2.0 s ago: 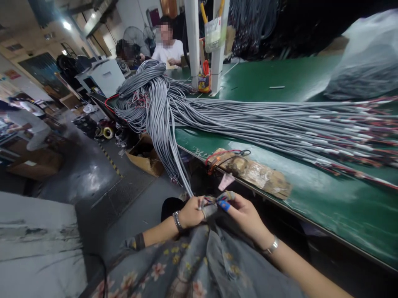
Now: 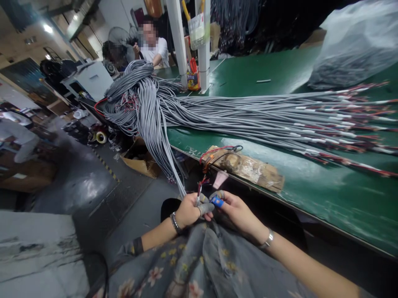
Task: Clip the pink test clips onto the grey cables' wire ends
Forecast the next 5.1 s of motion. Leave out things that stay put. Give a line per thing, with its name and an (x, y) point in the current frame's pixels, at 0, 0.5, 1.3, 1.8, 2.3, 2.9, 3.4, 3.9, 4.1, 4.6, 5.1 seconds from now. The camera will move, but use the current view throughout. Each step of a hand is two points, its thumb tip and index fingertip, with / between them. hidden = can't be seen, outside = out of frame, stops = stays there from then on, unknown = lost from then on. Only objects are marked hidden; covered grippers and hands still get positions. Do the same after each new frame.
small bunch of grey cables: (186, 196) (186, 194) (187, 194) (188, 195) (189, 195) (192, 184) (194, 182) (195, 184) (191, 187) stops
left hand: (221, 208)/(209, 209) (208, 196)/(207, 206) (211, 196)/(206, 206) (212, 199)/(206, 209) (215, 203)/(208, 211) (212, 198)/(210, 203) (215, 197)/(212, 202) (216, 198)/(211, 202) (215, 202)/(211, 208) (217, 196)/(214, 202) (220, 195)/(216, 203)
right hand: (211, 198)/(212, 203) (210, 194)/(213, 202) (210, 193)/(215, 199) (219, 197)/(212, 199) (209, 196)/(213, 200) (222, 177)/(218, 186) (223, 173)/(216, 180) (225, 171)/(217, 180) (227, 171)/(217, 181) (223, 176)/(217, 181) (225, 171)/(214, 179)

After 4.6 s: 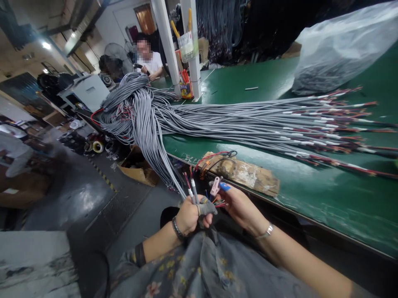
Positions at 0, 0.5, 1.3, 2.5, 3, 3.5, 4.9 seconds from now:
left hand: (216, 204)/(213, 211) (218, 203)/(215, 211) (215, 202)/(212, 210) (211, 201)/(210, 208) (212, 199)/(210, 208) (214, 200)/(212, 208) (213, 205)/(212, 219)
right hand: (220, 183)/(215, 189) (222, 178)/(211, 186) (221, 180)/(213, 184) (221, 178)/(213, 183) (221, 181)/(213, 185) (221, 179)/(211, 186) (211, 203)/(214, 209)

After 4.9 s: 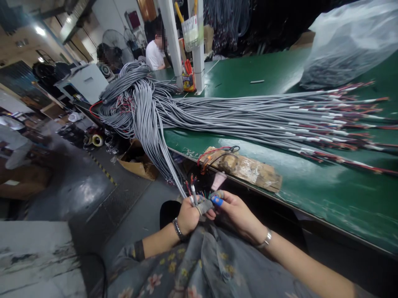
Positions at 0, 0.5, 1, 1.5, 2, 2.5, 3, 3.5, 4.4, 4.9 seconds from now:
left hand: (213, 199)/(212, 213) (206, 193)/(205, 201) (210, 200)/(208, 211) (208, 200)/(208, 212) (210, 203)/(208, 215) (215, 212)/(210, 218) (213, 202)/(209, 212) (210, 200)/(206, 209) (213, 195)/(209, 204) (218, 194)/(212, 204)
right hand: (212, 197)/(214, 203) (210, 200)/(214, 203) (206, 196)/(209, 202) (209, 196)/(211, 199) (209, 195)/(211, 198) (208, 196)/(210, 200) (211, 197)/(212, 203) (211, 199)/(214, 203) (227, 174)/(216, 184) (222, 175)/(214, 183)

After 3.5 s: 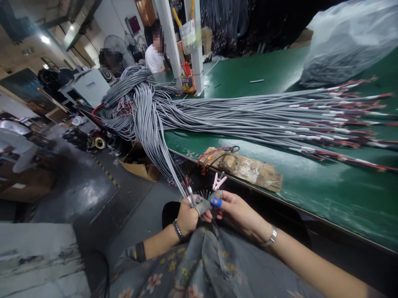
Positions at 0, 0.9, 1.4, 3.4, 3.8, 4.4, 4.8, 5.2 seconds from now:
left hand: (211, 200)/(208, 210) (214, 195)/(210, 205) (218, 194)/(213, 205) (213, 192)/(212, 201) (212, 194)/(210, 202) (223, 211)/(213, 215) (215, 201)/(212, 212) (211, 200)/(211, 212)
right hand: (211, 200)/(215, 204) (227, 174)/(217, 185) (222, 175)/(215, 184) unknown

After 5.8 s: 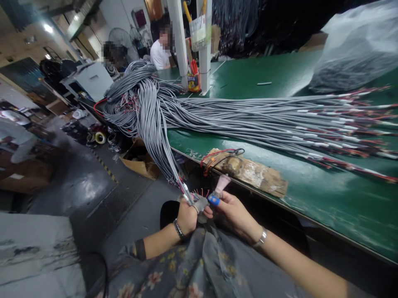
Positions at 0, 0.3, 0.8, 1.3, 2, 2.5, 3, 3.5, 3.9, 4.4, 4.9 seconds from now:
left hand: (207, 195)/(208, 205) (209, 198)/(208, 207) (207, 197)/(206, 206) (216, 195)/(211, 201) (218, 202)/(213, 207) (215, 194)/(212, 201) (217, 194)/(214, 201) (212, 198)/(210, 204) (215, 194)/(211, 200) (216, 195)/(212, 201) (220, 204)/(214, 212)
right hand: (210, 198)/(213, 202) (209, 197)/(211, 202) (215, 198)/(215, 203) (228, 177)/(217, 185) (229, 175)/(217, 184) (226, 178)/(220, 186) (229, 174)/(217, 179) (226, 180)/(218, 182) (231, 179)/(217, 186) (227, 178)/(216, 180) (213, 200)/(216, 205)

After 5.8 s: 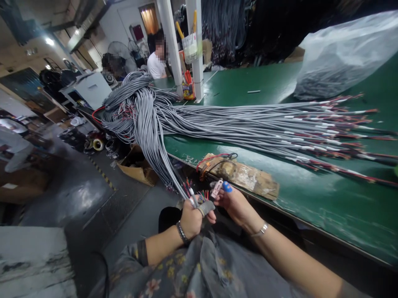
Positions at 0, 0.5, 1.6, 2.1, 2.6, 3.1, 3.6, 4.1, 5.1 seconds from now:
small bunch of grey cables: (190, 199) (191, 200) (189, 199) (186, 201) (185, 207) (189, 210) (183, 202) stops
left hand: (214, 199)/(211, 207) (216, 202)/(212, 211) (210, 198)/(207, 205) (207, 202)/(205, 209) (219, 213)/(217, 213) (219, 228)/(224, 216) (204, 201)/(206, 198) (211, 205)/(209, 211) (212, 204)/(206, 214)
right hand: (221, 182)/(212, 187) (220, 182)/(212, 184) (221, 182)/(212, 184) (232, 183)/(217, 188) (221, 206)/(217, 205) (225, 219)/(218, 215) (206, 216)/(205, 220) (207, 215)/(209, 221) (206, 202)/(209, 207)

